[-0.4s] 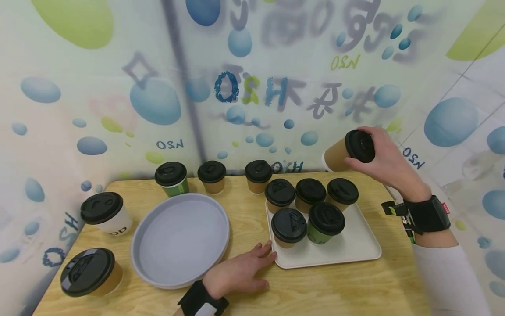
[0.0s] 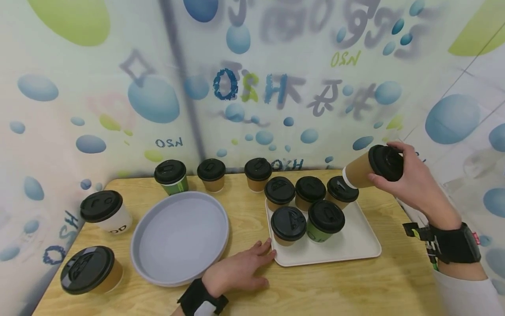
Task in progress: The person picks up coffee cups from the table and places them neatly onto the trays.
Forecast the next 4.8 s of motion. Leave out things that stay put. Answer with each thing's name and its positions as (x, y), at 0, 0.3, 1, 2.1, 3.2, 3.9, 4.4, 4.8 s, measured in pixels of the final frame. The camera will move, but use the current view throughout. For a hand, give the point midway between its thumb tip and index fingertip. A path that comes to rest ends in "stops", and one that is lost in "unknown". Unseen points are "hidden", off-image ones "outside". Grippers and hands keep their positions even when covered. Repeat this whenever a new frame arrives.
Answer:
brown paper cup with black lid: (373, 167) (384, 185) (373, 209) (356, 222) (363, 220) stops
white rectangular tray: (322, 227) (322, 227) (322, 227) (322, 227) (323, 227) (334, 223) stops
right hand: (377, 160) (386, 178) (371, 203) (352, 218) (386, 197) (387, 188) (374, 191) (363, 194)

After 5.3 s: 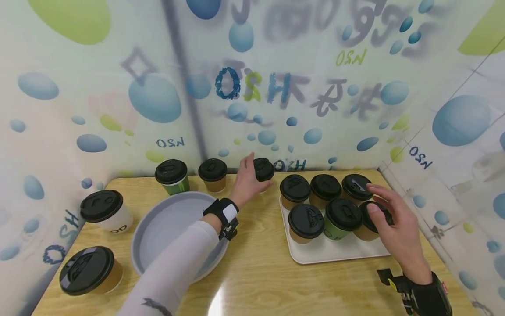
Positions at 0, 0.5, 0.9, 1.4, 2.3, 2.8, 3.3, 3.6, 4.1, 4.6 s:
brown paper cup with black lid: (263, 173) (263, 172) (263, 173) (251, 177) (207, 202) (203, 210) (201, 215) (199, 216) (179, 215) (179, 215)
left hand: (258, 167) (259, 169) (259, 169) (249, 171) (211, 194) (206, 203) (204, 207) (203, 205) (185, 216) (208, 264)
right hand: (365, 196) (365, 196) (364, 197) (357, 200) (318, 214) (276, 232) (252, 238) (242, 239) (237, 235) (236, 222)

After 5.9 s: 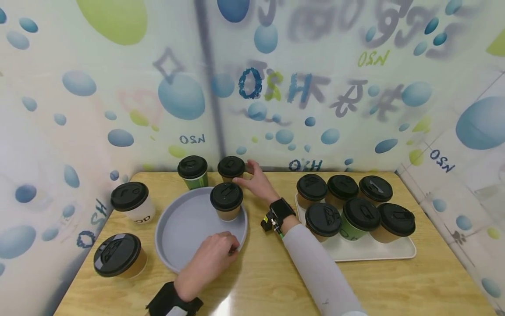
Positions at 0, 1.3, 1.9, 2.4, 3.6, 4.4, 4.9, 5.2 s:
brown paper cup with black lid: (232, 169) (256, 168) (258, 183) (250, 198) (230, 220) (232, 208) stops
left hand: (232, 253) (235, 244) (229, 253) (228, 258) (230, 257) (219, 266) (229, 255) (231, 253)
right hand: (238, 169) (252, 170) (253, 184) (247, 200) (227, 222) (243, 219) (244, 235) (243, 236)

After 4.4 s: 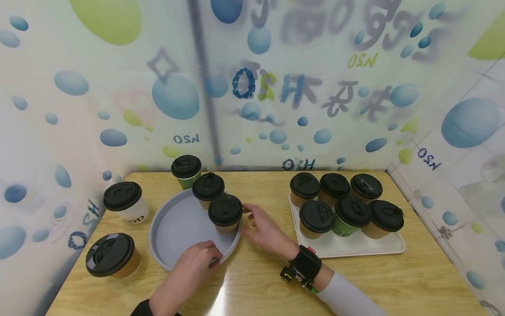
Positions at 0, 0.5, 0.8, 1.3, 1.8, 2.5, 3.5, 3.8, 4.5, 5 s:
large brown paper cup with black lid: (113, 255) (113, 255) (113, 255) (113, 255) (113, 255) (115, 253) (204, 232) (212, 233) (216, 234) (218, 234)
left hand: (214, 265) (224, 253) (225, 251) (176, 222) (133, 230) (122, 247) (206, 233) (214, 237) (219, 243) (216, 244)
right hand: (237, 217) (238, 233) stops

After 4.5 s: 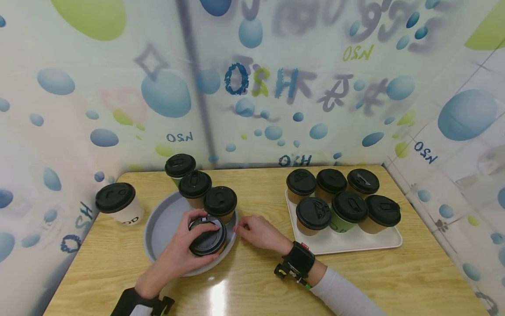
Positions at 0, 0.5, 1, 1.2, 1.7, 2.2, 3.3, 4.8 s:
large brown paper cup with black lid: (207, 238) (208, 238) (220, 209) stops
white paper cup with black lid: (120, 203) (120, 203) (120, 203) (120, 203) (120, 203) (120, 203) (120, 203) (107, 206)
left hand: (214, 243) (211, 244) (188, 266) (194, 274) (213, 264) (221, 256) (121, 201) (99, 198)
right hand: (233, 233) (233, 233) (234, 222) (236, 221) (234, 239) stops

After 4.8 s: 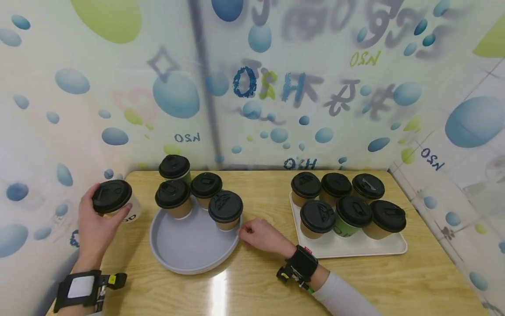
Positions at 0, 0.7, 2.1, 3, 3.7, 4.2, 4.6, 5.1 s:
white paper cup with black lid: (116, 202) (132, 204) (207, 240) (222, 201) stops
left hand: (108, 195) (124, 206) (201, 235) (189, 273) (221, 258) (212, 262) (216, 262) (211, 248)

